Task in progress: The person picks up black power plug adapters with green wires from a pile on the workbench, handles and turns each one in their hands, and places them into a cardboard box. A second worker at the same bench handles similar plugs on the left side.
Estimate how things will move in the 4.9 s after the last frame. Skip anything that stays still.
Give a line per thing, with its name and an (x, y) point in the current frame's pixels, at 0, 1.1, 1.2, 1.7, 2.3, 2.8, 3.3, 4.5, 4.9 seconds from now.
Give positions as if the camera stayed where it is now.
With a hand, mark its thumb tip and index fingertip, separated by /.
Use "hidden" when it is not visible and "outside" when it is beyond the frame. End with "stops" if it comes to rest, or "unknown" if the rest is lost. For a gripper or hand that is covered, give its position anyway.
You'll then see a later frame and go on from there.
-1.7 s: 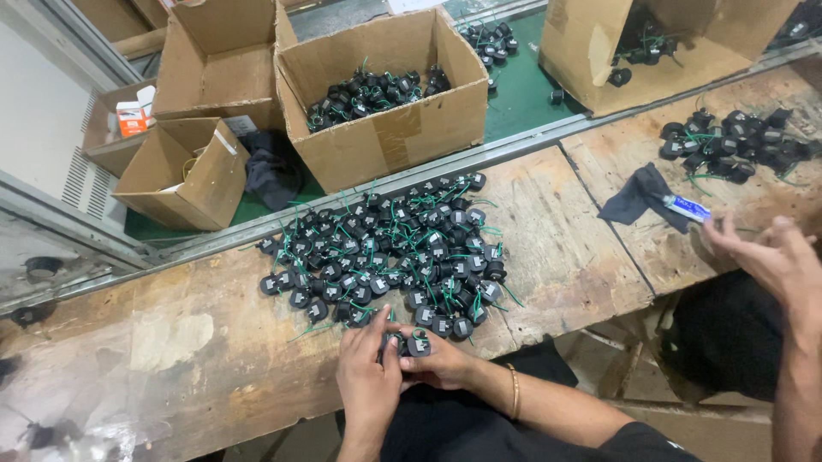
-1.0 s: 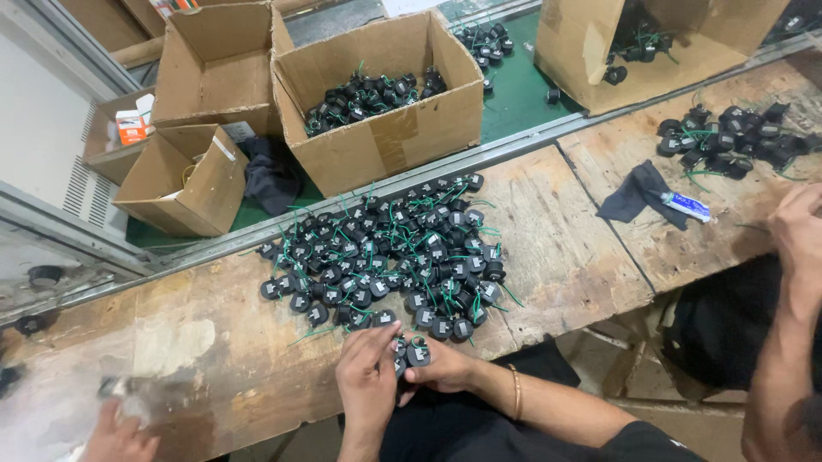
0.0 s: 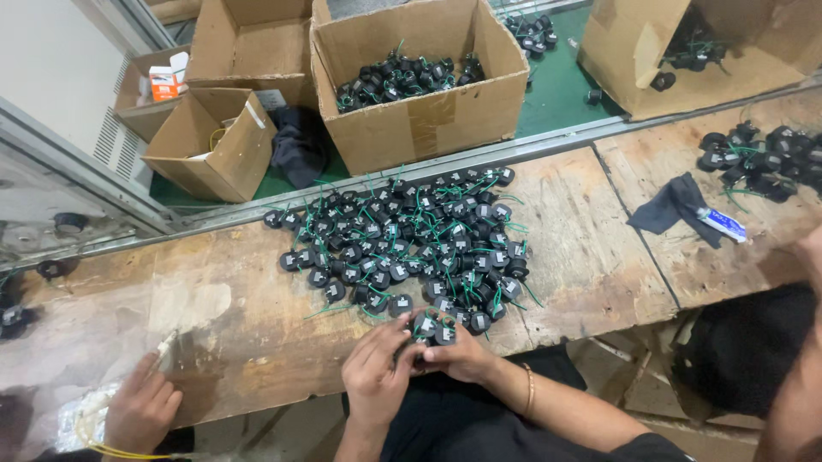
bunch of black plugs with green wires: hidden (334, 294) (335, 293) (353, 326) (424, 336) (430, 350) stops
black plug with green wire: hidden hidden hidden (332, 297) (332, 297) (332, 297) (386, 351) (370, 314) hidden
left hand: (411, 345)/(401, 335) (346, 310)/(318, 290) (343, 308)/(331, 295) (349, 322)/(349, 311) (407, 348)/(407, 333) (367, 314)/(352, 302) (382, 339)/(382, 329) (388, 319)/(368, 303) (364, 325)/(364, 307)
right hand: (429, 353)/(409, 316) (322, 128)/(316, 114) (340, 205)/(334, 192) (419, 358)/(408, 308) (417, 355)/(416, 325) (414, 369)/(426, 338) (411, 366)/(404, 322) (414, 361)/(401, 344) (415, 358)/(405, 353)

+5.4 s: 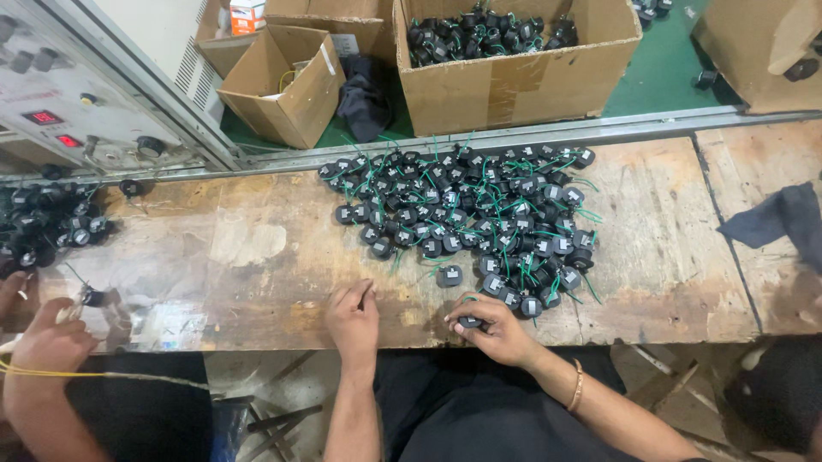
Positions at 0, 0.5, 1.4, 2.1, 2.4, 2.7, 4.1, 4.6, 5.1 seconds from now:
bunch of black plugs with green wires: (470, 322) (471, 321) (476, 325) (475, 330) (474, 336) (477, 334) (477, 333) (491, 309) (489, 305)
black plug with green wire: (450, 276) (450, 276) (450, 276) (450, 276) (450, 276) (450, 276) (450, 276) (450, 276) (463, 312)
left hand: (372, 289)/(368, 276) (393, 275)/(387, 267) (450, 307)/(448, 306) (420, 277)/(409, 273) (401, 267)/(397, 261) (393, 267)/(386, 259) (455, 315)/(438, 313) (429, 280)/(432, 266) (447, 293)/(449, 285)
right hand: (457, 325)/(449, 322) (457, 326)/(450, 321) (456, 346)/(454, 319) (450, 342)/(462, 322) (448, 349)/(463, 329) (450, 348)/(465, 331) (455, 340)/(457, 311) (494, 322)/(469, 300) (478, 321)/(472, 287)

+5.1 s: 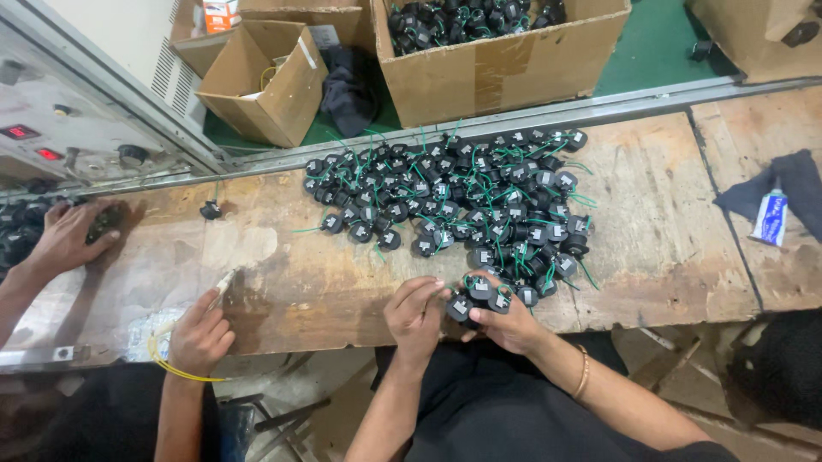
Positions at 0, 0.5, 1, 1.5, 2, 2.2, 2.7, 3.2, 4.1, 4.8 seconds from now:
bunch of black plugs with green wires: (485, 296) (485, 301) (487, 296) (487, 292) (486, 299) (485, 297) (483, 290) (426, 1) hidden hidden
black plug with green wire: (424, 245) (424, 245) (427, 254) (407, 280) (469, 311) (469, 312) hidden hidden hidden hidden
left hand: (441, 288)/(442, 281) (456, 295)/(439, 289) (425, 269)/(429, 255) (411, 276)/(410, 270) (456, 296)/(458, 287) (457, 311)/(451, 301) (440, 308)/(427, 296) (392, 285)/(393, 277) (402, 287)/(401, 282) (457, 293)/(446, 278)
right hand: (474, 314)/(467, 280) (468, 324)/(466, 288) (501, 307)/(477, 276) (498, 307)/(479, 268) (483, 321)/(477, 272) (482, 322)/(482, 272) (471, 314)/(478, 272) (400, 17)/outside outside (464, 293)/(463, 285)

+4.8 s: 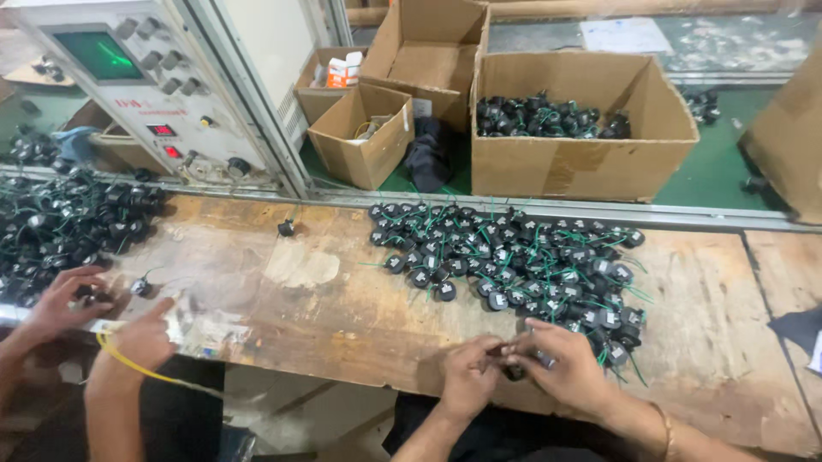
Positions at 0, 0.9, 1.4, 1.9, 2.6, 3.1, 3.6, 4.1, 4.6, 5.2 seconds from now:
black plug with green wire: (514, 368) (497, 366) (495, 360) (487, 350) (296, 247) hidden hidden hidden hidden hidden
bunch of black plugs with green wires: hidden hidden hidden hidden hidden (432, 333) (494, 369) (498, 379) (504, 368) (499, 366)
left hand: (505, 356)/(498, 338) (487, 350)/(499, 344) (495, 359)/(487, 355) (410, 324)/(400, 308) (424, 301)/(426, 291) (432, 318)/(433, 311) (486, 364)/(490, 355) (463, 305)/(458, 297) (434, 320)/(440, 307) (491, 371)/(489, 363)
right hand: (515, 356)/(516, 348) (480, 384)/(482, 340) (484, 374)/(483, 357) (483, 366)/(476, 341) (478, 374)/(463, 339) (493, 374)/(497, 324) (487, 387)/(479, 370) (481, 391)/(486, 374) (485, 380)/(489, 336) (480, 382)/(485, 361)

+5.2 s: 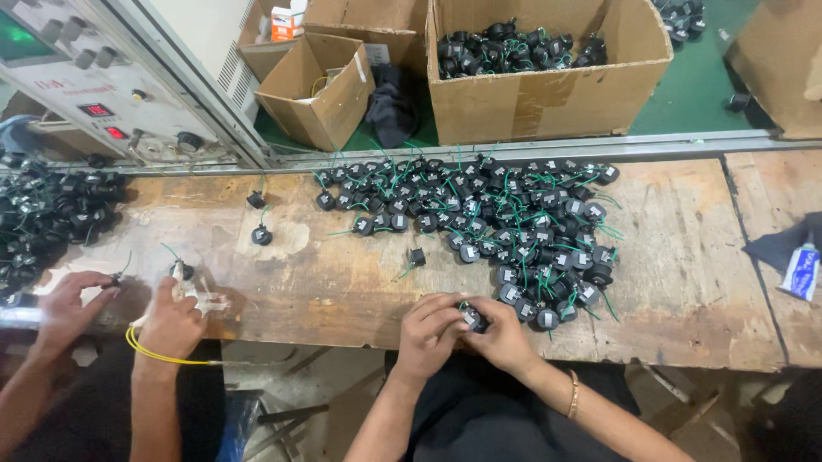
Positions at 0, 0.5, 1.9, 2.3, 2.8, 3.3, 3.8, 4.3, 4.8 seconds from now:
bunch of black plugs with green wires: (473, 317) (473, 317) (469, 324) (466, 331) (485, 329) (485, 322) (477, 335) (490, 309) (489, 302)
black plug with green wire: hidden hidden hidden (304, 245) (304, 245) (304, 245) (304, 245) (324, 270) (453, 295)
left hand: (462, 323)/(458, 316) (446, 319)/(443, 303) (454, 307)/(455, 301) (460, 315)/(443, 311) (376, 248)/(376, 241) (466, 306)/(465, 298) (428, 313)/(422, 310) (330, 282)/(318, 262) (447, 311)/(465, 291)
right hand: (458, 333)/(461, 313) (460, 335)/(466, 310) (454, 342)/(457, 309) (451, 347)/(456, 320) (457, 345)/(473, 325) (463, 337)/(465, 309) (461, 350)/(459, 321) (497, 316)/(485, 298) (481, 316)/(477, 287)

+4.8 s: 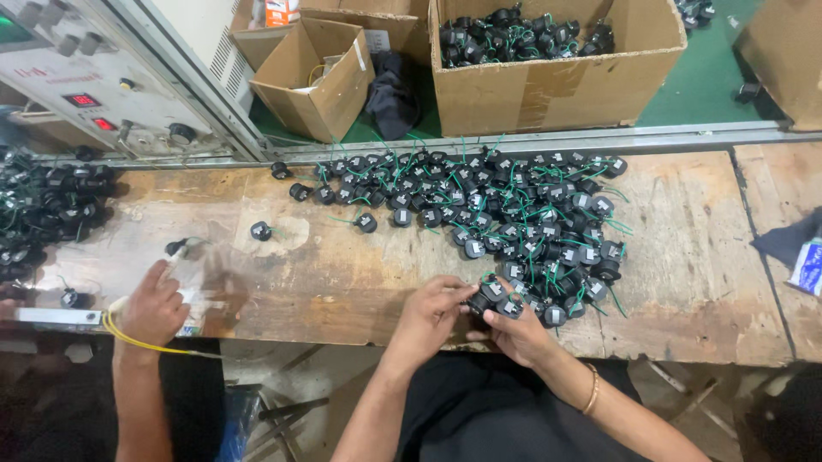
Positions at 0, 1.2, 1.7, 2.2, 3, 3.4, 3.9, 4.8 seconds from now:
bunch of black plugs with green wires: (496, 299) (495, 307) (493, 300) (494, 302) (489, 311) (479, 302) (488, 309) (477, 301)
black plug with green wire: (477, 303) (491, 314) hidden hidden hidden hidden hidden hidden
black plug with green wire: (365, 222) (365, 222) (365, 222) (365, 222) (380, 225) (429, 285) (480, 310) hidden
left hand: (454, 308)/(472, 288) (464, 293)/(452, 289) (419, 259)/(421, 249) (457, 305)/(463, 298) (365, 218)/(345, 201) (418, 269)/(415, 259) (474, 306)/(470, 296) (412, 273)/(407, 268)
right hand: (488, 312)/(483, 282) (488, 327)/(483, 296) (494, 317)/(486, 278) (488, 324)/(490, 279) (497, 316)/(480, 277) (486, 315)/(476, 270) (495, 315)/(477, 275) (482, 310)/(470, 257)

